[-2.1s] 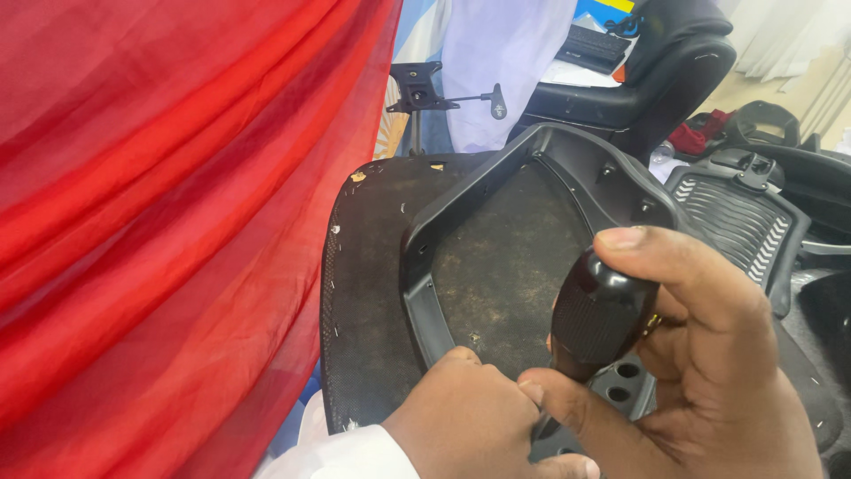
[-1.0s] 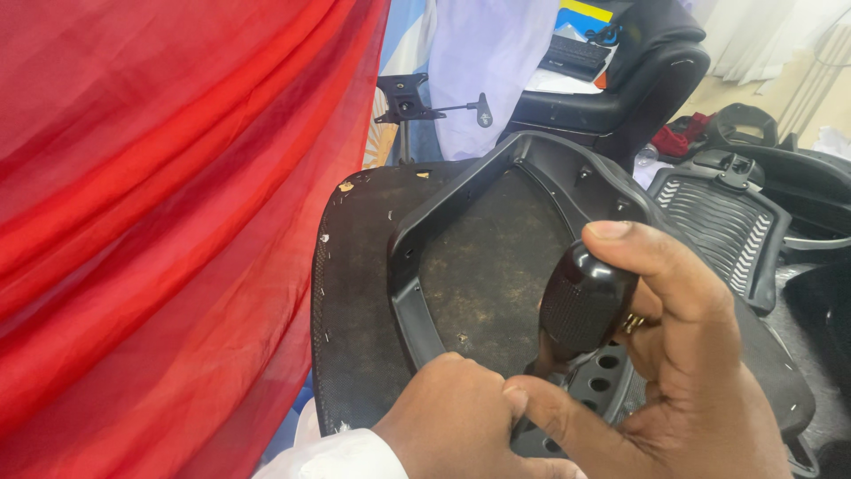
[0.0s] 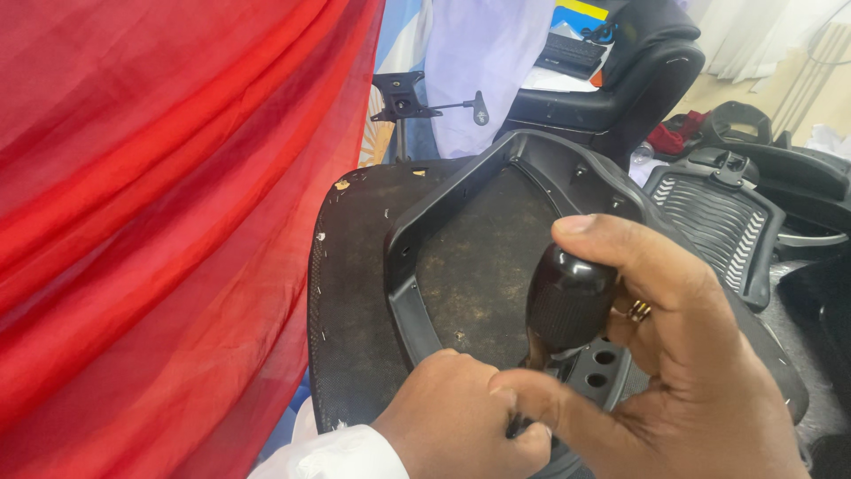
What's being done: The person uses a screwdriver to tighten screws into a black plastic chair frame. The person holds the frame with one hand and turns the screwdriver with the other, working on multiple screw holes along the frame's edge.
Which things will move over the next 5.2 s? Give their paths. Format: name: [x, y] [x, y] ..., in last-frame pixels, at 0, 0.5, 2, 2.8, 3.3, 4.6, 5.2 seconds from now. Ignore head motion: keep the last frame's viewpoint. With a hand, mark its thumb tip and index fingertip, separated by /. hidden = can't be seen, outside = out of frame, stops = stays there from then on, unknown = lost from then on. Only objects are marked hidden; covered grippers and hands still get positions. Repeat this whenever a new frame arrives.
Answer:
black-handled screwdriver: [558, 326] [556, 322] [564, 312] [565, 316] [576, 318] [603, 304] [585, 310]
left hand: [533, 433]/[492, 436] [531, 432]/[489, 435] [534, 442]/[486, 453] [549, 446]/[488, 446] outside/[502, 441] outside/[489, 444] outside/[500, 440]
right hand: [520, 367]/[579, 237] [527, 367]/[567, 234] [544, 329]/[584, 204] [547, 329]/[590, 207] [551, 333]/[611, 202] [581, 311]/[640, 196] [556, 343]/[636, 199]

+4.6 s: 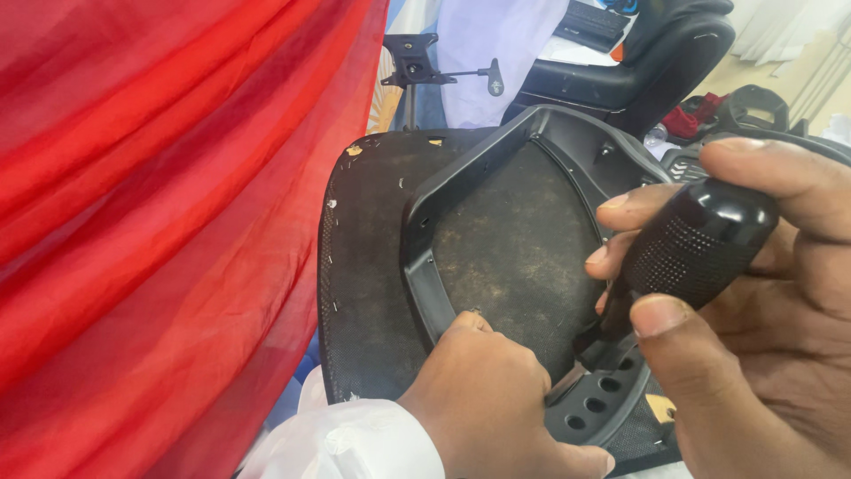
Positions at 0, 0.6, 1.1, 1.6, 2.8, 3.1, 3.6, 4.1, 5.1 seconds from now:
black-handled screwdriver: [652, 286] [632, 292] [620, 300] [651, 287] [667, 281] [670, 276] [733, 261] [700, 250] [670, 204]
black plastic chair armrest frame: [540, 274] [541, 277] [537, 283] [540, 280] [537, 282] [539, 282] [536, 280] [536, 285] [508, 255]
left hand: [599, 471]/[501, 428] [612, 475]/[513, 425] [601, 465]/[525, 425] [604, 470]/[509, 426] [546, 427]/[522, 423] [539, 426]/[528, 418] [532, 382]/[518, 388] [520, 280]/[517, 295] [606, 393]/[520, 349]
right hand: [623, 294]/[707, 165] [596, 327]/[701, 169] [600, 324]/[672, 185] [616, 301]/[708, 169] [667, 284]/[757, 126] [669, 282]/[787, 141] [788, 245]/[830, 200] [739, 226]/[786, 219] [673, 186]/[785, 66]

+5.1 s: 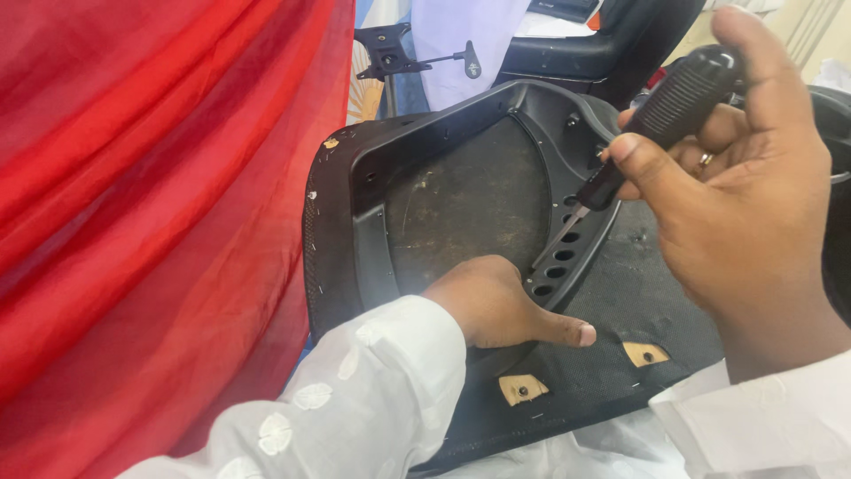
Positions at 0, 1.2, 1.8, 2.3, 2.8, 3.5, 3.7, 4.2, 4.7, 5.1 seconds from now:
black-handled screwdriver: [628, 157] [595, 165] [602, 169] [599, 173] [596, 180] [600, 176] [592, 175] [600, 169] [596, 176] [597, 182]
black plastic chair armrest frame: [489, 226] [491, 234] [496, 235] [497, 237] [499, 242] [502, 244] [499, 241] [499, 242] [495, 243] [502, 245]
left hand: [587, 345]/[509, 316] [550, 298]/[538, 308] [555, 306]/[541, 317] [557, 309]/[544, 329] [550, 311]/[547, 319] stops
right hand: [628, 139]/[719, 12] [587, 157]/[622, 46] [595, 167]/[640, 52] [590, 169]/[635, 63] [587, 167]/[634, 66] [617, 142]/[635, 66] [594, 148]/[633, 72] [595, 142]/[660, 57] [632, 140]/[641, 72] [627, 125]/[646, 56]

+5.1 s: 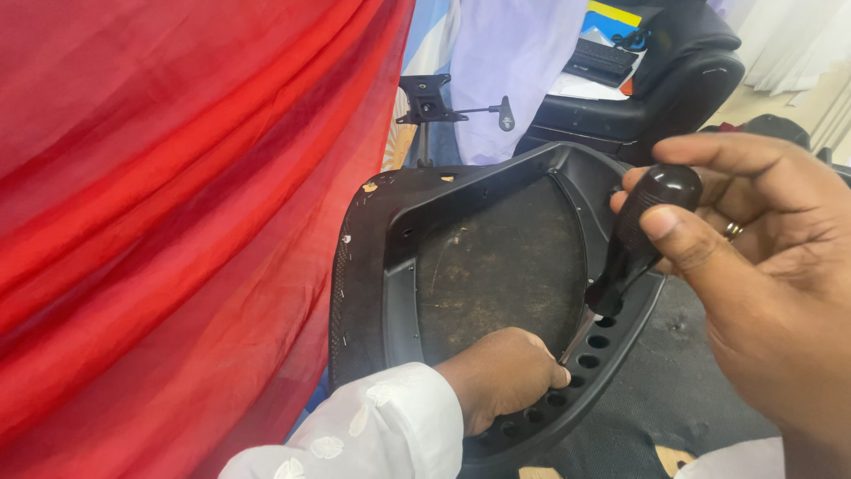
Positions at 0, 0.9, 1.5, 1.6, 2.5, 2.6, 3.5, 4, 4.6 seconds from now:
black-handled screwdriver: [625, 259] [638, 265] [643, 244] [640, 244] [671, 249] [673, 255] [682, 255] [766, 266] [779, 298]
left hand: [567, 375]/[560, 380] [566, 375]/[557, 378] [564, 366]/[567, 374] [563, 367]/[569, 378] [547, 376]/[564, 383] [546, 374]/[561, 383] [552, 358]/[549, 355] [569, 354]/[567, 354] [554, 329]/[534, 345]
right hand: [656, 210]/[676, 147] [652, 205]/[689, 155] [663, 226]/[685, 148] [654, 230]/[675, 148] [649, 256]/[693, 154] [664, 253]/[704, 154] [666, 262]/[725, 153] [801, 256]/outside outside

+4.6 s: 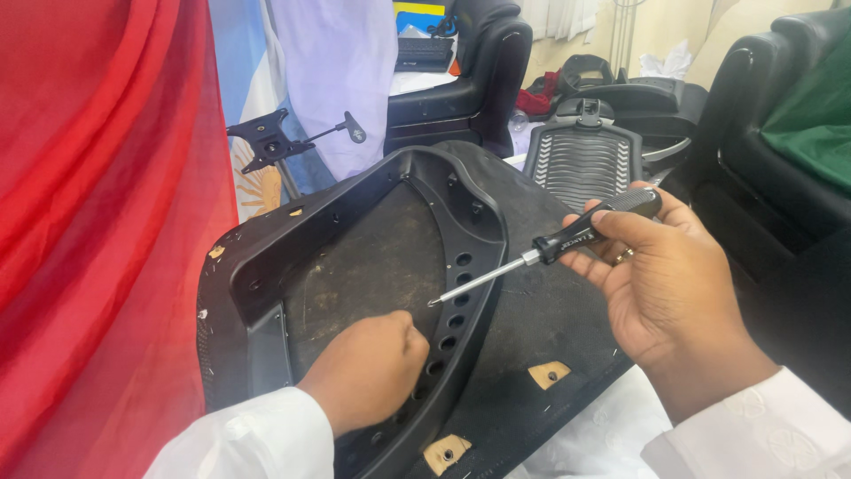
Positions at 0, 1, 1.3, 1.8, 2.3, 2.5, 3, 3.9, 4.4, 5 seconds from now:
black-handled screwdriver: [565, 241] [521, 283] [564, 356] [445, 223] [441, 228] [437, 226] [423, 227] [423, 228] [440, 238] [415, 232]
black plastic chair armrest frame: [375, 303] [377, 290] [358, 295] [338, 309] [334, 311] [335, 309] [331, 309] [323, 314] stops
left hand: [412, 329]/[402, 350] [456, 379]/[422, 355] [400, 375]/[366, 348] [417, 336]/[400, 331] [419, 336]/[422, 328] [417, 334]/[425, 328] [417, 332]/[423, 334] [413, 321]/[418, 339] stops
right hand: [604, 216]/[620, 194] [488, 238]/[496, 231] [529, 286]/[540, 277] [433, 174]/[457, 125] [427, 183]/[452, 132] [415, 180]/[442, 121] [405, 197]/[438, 141] [412, 193]/[417, 138] [428, 209]/[460, 148] [394, 220]/[416, 139]

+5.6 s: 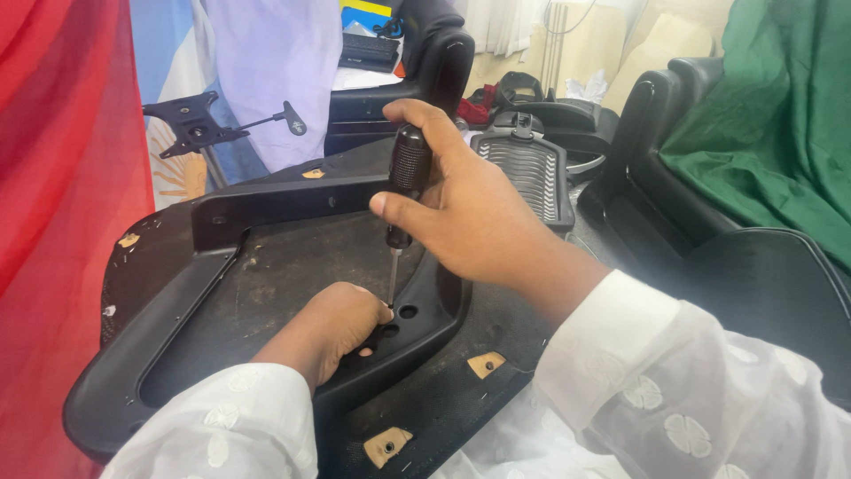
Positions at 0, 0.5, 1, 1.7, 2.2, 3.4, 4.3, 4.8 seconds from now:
left hand: [388, 310]/[395, 327] [387, 313]/[396, 330] [386, 321]/[396, 338] stops
right hand: [376, 205]/[388, 106] [382, 196]/[413, 100] [394, 209]/[392, 124] [385, 196]/[390, 130] [384, 203]/[363, 130] [387, 201]/[379, 117] [398, 198]/[394, 108] [403, 197]/[406, 110]

